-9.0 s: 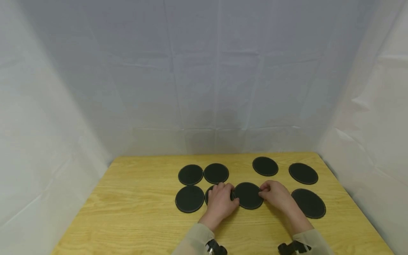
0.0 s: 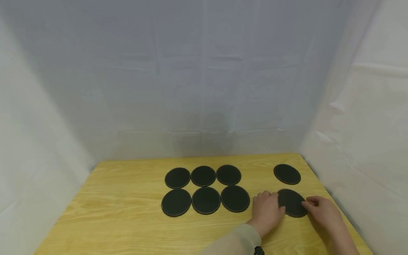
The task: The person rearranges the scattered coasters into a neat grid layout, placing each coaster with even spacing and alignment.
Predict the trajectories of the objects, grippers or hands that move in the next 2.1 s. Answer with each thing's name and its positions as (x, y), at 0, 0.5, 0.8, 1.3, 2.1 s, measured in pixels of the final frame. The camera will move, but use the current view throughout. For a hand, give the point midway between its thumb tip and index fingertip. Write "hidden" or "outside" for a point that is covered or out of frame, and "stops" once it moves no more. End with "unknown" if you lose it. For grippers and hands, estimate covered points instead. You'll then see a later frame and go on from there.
round black coaster: (292, 203) (291, 203) (292, 203) (293, 202) (278, 191)
left hand: (274, 200) (272, 199) (273, 200) (273, 200) (258, 189)
right hand: (297, 198) (295, 199) (296, 199) (299, 197) (283, 185)

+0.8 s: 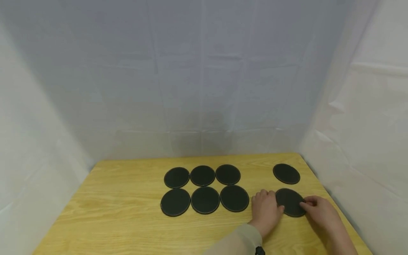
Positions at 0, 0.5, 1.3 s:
round black coaster: (291, 203) (292, 202) (277, 190)
left hand: (272, 200) (272, 199) (257, 188)
right hand: (295, 199) (298, 196) (282, 185)

